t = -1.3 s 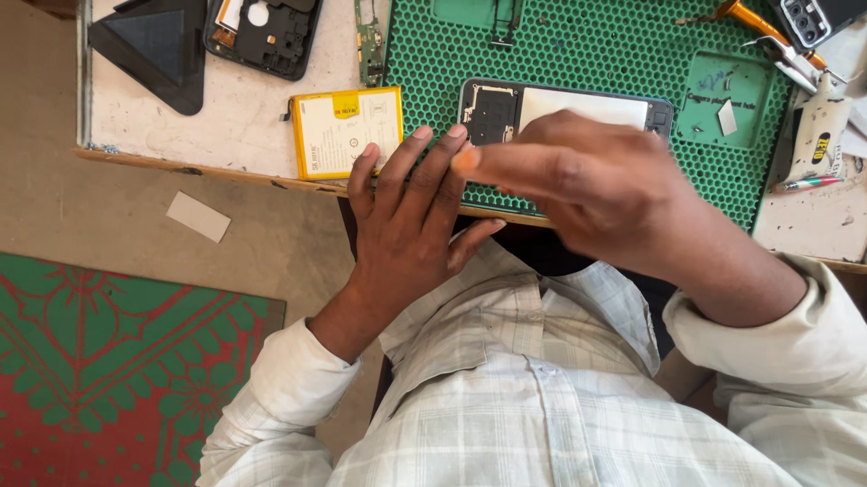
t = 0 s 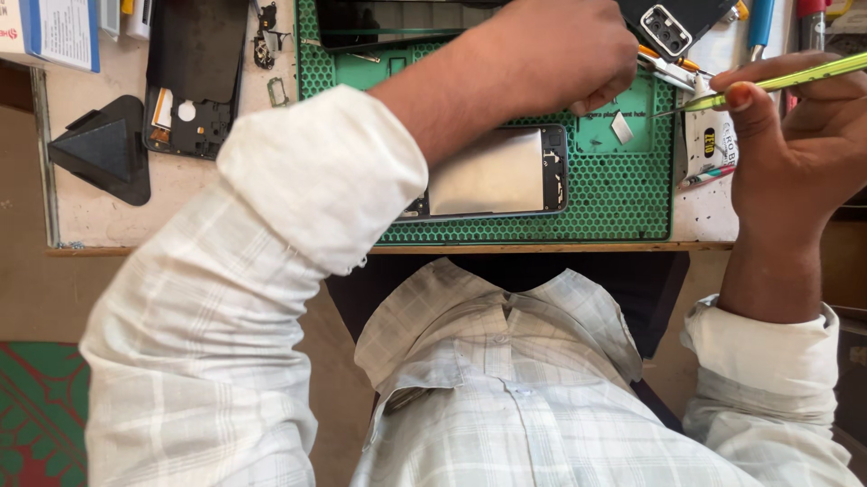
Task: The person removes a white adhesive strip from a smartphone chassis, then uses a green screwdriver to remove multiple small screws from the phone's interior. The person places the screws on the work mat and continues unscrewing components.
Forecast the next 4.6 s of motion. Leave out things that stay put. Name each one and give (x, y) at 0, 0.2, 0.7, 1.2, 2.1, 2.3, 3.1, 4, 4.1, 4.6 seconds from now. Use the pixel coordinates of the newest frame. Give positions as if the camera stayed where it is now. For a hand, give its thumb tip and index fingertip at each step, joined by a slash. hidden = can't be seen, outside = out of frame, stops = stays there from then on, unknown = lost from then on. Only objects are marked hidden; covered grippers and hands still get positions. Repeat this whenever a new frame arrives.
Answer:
green screwdriver: (779, 82) (779, 83) (779, 83) (767, 85) (465, 100) (457, 111) (445, 113) (430, 101) (419, 108) (414, 103)
left hand: (581, 105)/(577, 103) (574, 99)/(577, 106) (564, 100)/(567, 94) (559, 52)/(557, 19) (401, 156)/(377, 147) (405, 151)/(378, 146) (403, 170)/(412, 135) (436, 195)/(400, 131) (443, 221)/(403, 131) (439, 221)/(404, 140)
right hand: (730, 92)/(735, 91) (730, 100)/(734, 91) (734, 97)/(740, 94) (726, 94)/(726, 86) (433, 143)/(473, 16) (434, 139)/(459, 29) (452, 111)/(433, 82) (417, 132)/(396, 62) (410, 132)/(383, 72) (380, 136)/(362, 64)

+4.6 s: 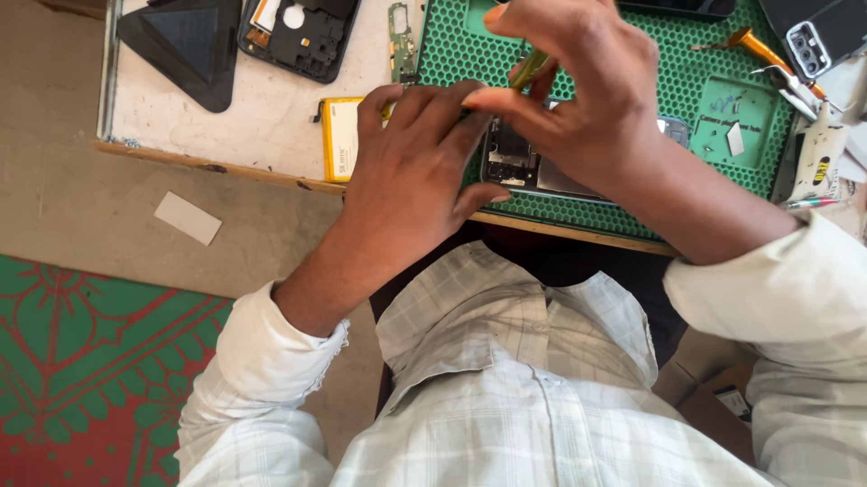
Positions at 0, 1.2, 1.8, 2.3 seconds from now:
green screwdriver: (531, 69) (508, 106) outside outside
left hand: (498, 201)/(486, 109) (562, 228)/(580, 185) (581, 183)/(595, 147) (665, 119)/(667, 111)
right hand: (475, 98)/(498, 11) (493, 125)/(497, 73) (856, 81)/(844, 76) outside

